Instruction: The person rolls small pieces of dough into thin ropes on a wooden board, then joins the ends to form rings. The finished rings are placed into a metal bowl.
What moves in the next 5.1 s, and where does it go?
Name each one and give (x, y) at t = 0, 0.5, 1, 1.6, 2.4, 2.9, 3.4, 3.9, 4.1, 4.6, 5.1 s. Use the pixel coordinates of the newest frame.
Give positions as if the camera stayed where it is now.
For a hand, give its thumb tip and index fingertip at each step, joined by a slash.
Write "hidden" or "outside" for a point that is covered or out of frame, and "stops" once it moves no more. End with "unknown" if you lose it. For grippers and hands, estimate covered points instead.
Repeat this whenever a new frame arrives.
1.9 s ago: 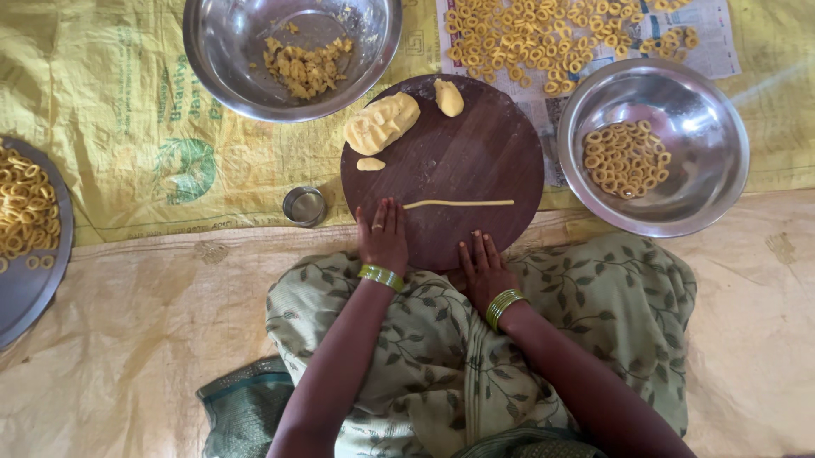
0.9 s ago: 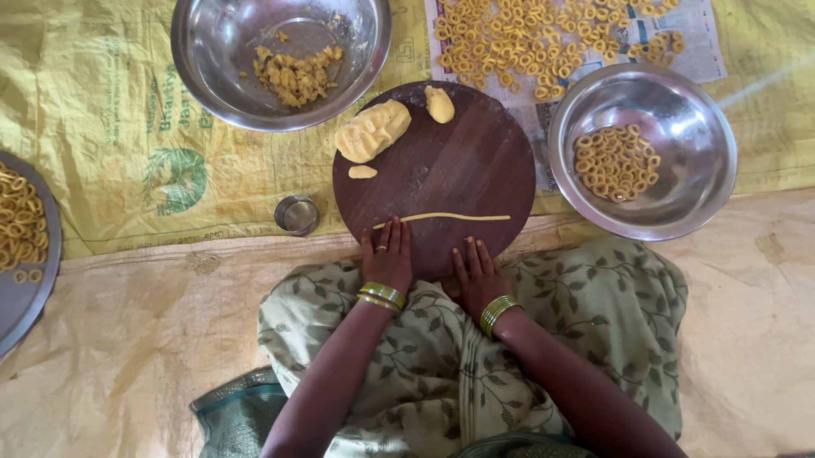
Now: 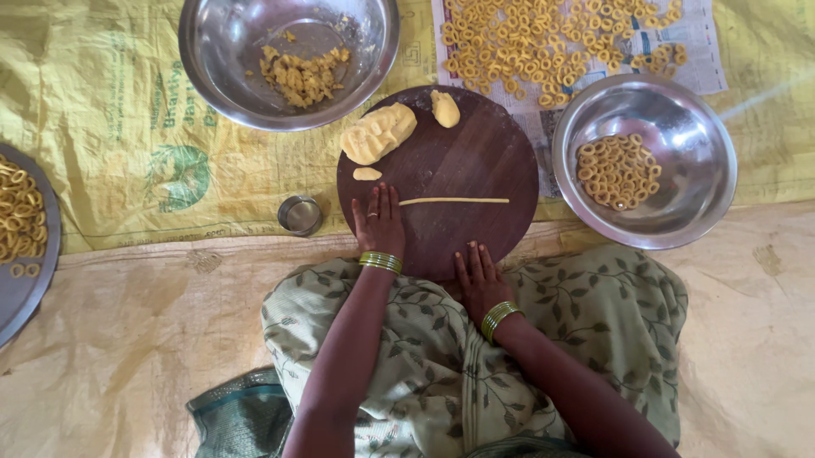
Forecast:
thin dough rope: (442, 198) (446, 209) (445, 216) (427, 202) (432, 191) (437, 211) (441, 204) (442, 203) (437, 205) (437, 204) (442, 212)
left hand: (393, 216)/(392, 187) (398, 232)/(397, 206) (401, 244)/(400, 218) (362, 223)/(344, 189) (377, 214)/(375, 186) (405, 258)/(407, 230) (399, 226)/(405, 197) (397, 222)/(407, 190) (409, 221)/(416, 192) (408, 217)/(418, 187) (420, 242)/(429, 209)

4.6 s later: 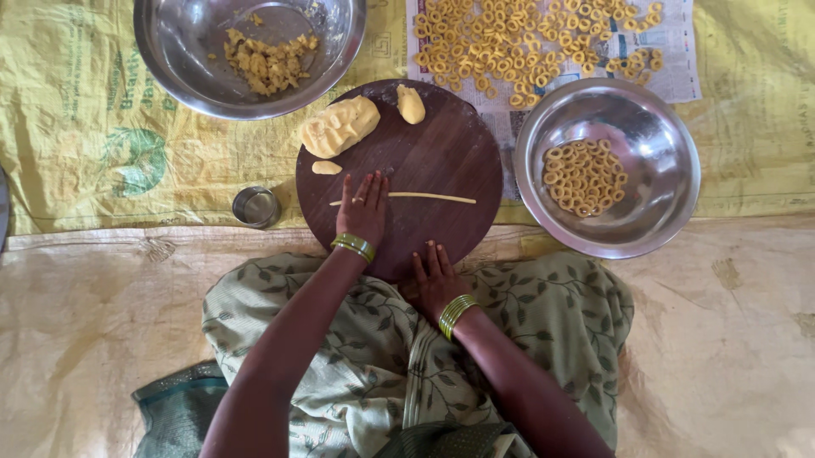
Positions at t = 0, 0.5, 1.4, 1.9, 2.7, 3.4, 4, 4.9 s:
thin dough rope: (404, 195) (408, 203) (408, 183) (414, 201) (404, 197) (403, 202) (402, 212) (407, 187)
left hand: (374, 206)/(386, 176) (384, 232)/(395, 200) (389, 194)/(402, 162) (401, 225)/(410, 193) (411, 213)/(423, 179) (422, 237)/(431, 199) (434, 261)/(444, 212) (454, 206)/(468, 171)
right hand: (411, 290)/(417, 250) (412, 290)/(418, 251) (425, 288)/(416, 251) (421, 288)/(410, 256) (414, 283)/(411, 251) (409, 287)/(406, 260) stops

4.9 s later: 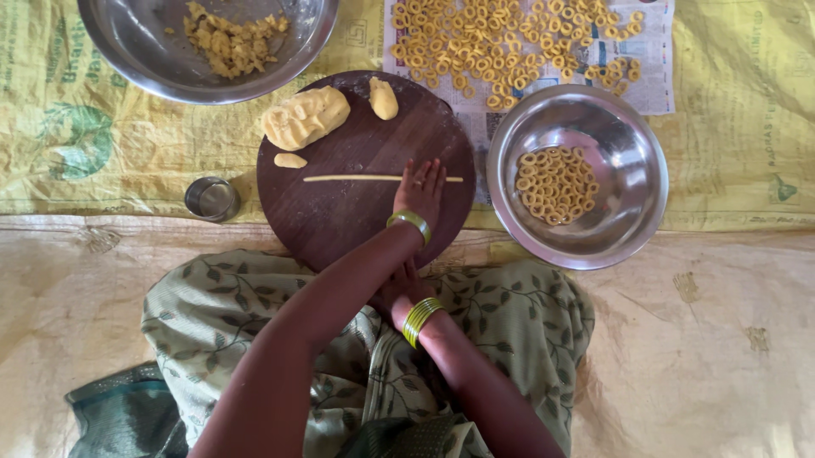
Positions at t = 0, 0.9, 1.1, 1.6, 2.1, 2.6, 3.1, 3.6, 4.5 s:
thin dough rope: (382, 178) (389, 169) (394, 175) (392, 167) (382, 182) (361, 188) (357, 196) (346, 194) (347, 197)
left hand: (430, 201)/(446, 165) (451, 188)/(468, 155) (457, 211)/(474, 179) (474, 174)/(470, 159) (389, 158)/(387, 151) (342, 228)/(346, 215) (359, 241)/(346, 213) (352, 229)/(362, 227) (355, 231)/(362, 224)
right hand: (381, 296)/(377, 260) (376, 289)/(382, 263) (374, 277)/(376, 263) (375, 277)/(381, 266) (387, 292)/(372, 261) (371, 259)/(370, 245) (374, 248)/(374, 235) (369, 245)/(368, 234) (365, 247)/(365, 238)

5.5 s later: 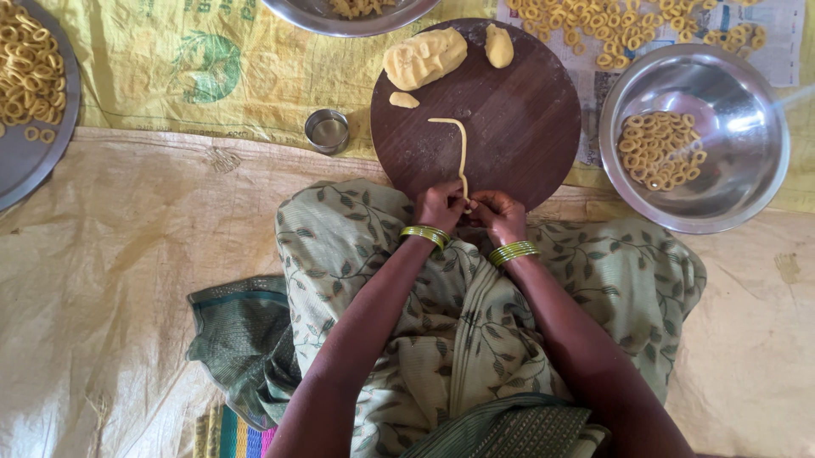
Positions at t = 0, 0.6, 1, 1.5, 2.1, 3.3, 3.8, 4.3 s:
small dough ring: hidden hidden (451, 200) (458, 196) (464, 200) stops
left hand: (464, 199)/(462, 179) (456, 200)/(415, 153) (440, 193)/(397, 155) (452, 189)/(411, 161) (457, 192)/(425, 164) (460, 190)/(444, 169) (460, 191)/(432, 162) (459, 190)/(430, 163)
right hand: (473, 202)/(473, 197) (471, 202)/(461, 189) (480, 192)/(478, 181) (466, 200)/(465, 189) (469, 201)/(466, 187) stops

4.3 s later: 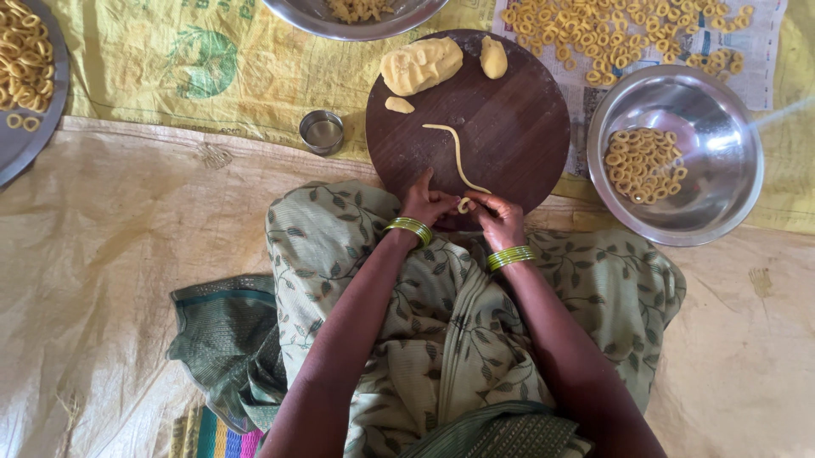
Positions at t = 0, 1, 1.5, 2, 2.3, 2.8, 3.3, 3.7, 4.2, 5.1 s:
small dough ring: (465, 205) (457, 195) (457, 193) (468, 195) (465, 195) (470, 203) (468, 207) (467, 216) (473, 215) (489, 178)
left hand: (457, 199)/(428, 171) (452, 201)/(462, 170) (451, 191)/(461, 177) (456, 196)/(465, 193) (458, 197)/(465, 196) (459, 198)/(465, 205) (464, 209)/(460, 205) (463, 217)/(455, 213) (462, 217)/(459, 212) (455, 204)/(458, 206)
right hand: (469, 204)/(467, 193) (482, 195)/(474, 190) (483, 196)/(476, 191) (483, 196)/(476, 192) (490, 192)/(474, 192) (478, 202)/(474, 195) (477, 204)/(473, 201) (477, 205)/(474, 202) (477, 209)/(473, 204) (498, 202)/(504, 191)

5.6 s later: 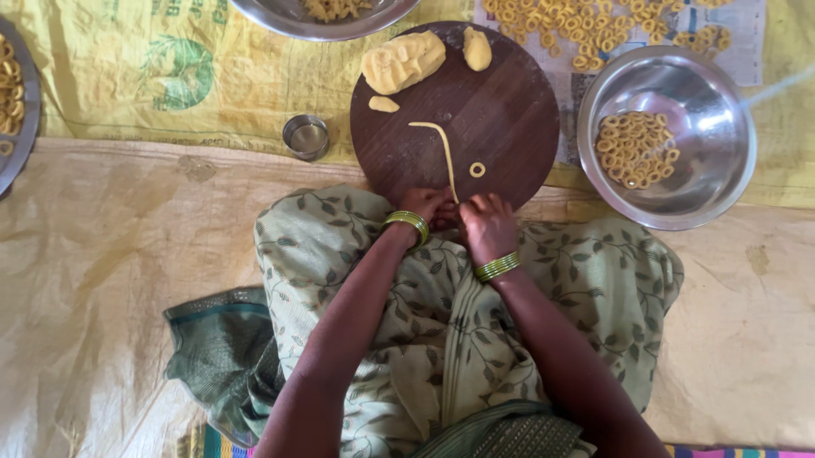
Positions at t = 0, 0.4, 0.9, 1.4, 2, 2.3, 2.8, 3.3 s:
thin dough rope: (448, 153) (449, 154) (446, 154) (437, 161) (435, 159) (443, 163) (441, 166) (443, 170)
left hand: (448, 189)/(453, 198) (440, 188)/(445, 188) (465, 179)/(461, 195) (445, 178)/(451, 181) (443, 182)/(449, 184) (450, 188)/(454, 181) (449, 190)/(443, 179) (448, 191)/(426, 168)
right hand: (465, 211)/(466, 210) (472, 203)/(475, 198) (471, 203)/(471, 195) (464, 201)/(465, 190) (469, 195)/(470, 184) (470, 196)/(468, 189) (468, 196)/(469, 186) (464, 195)/(460, 191)

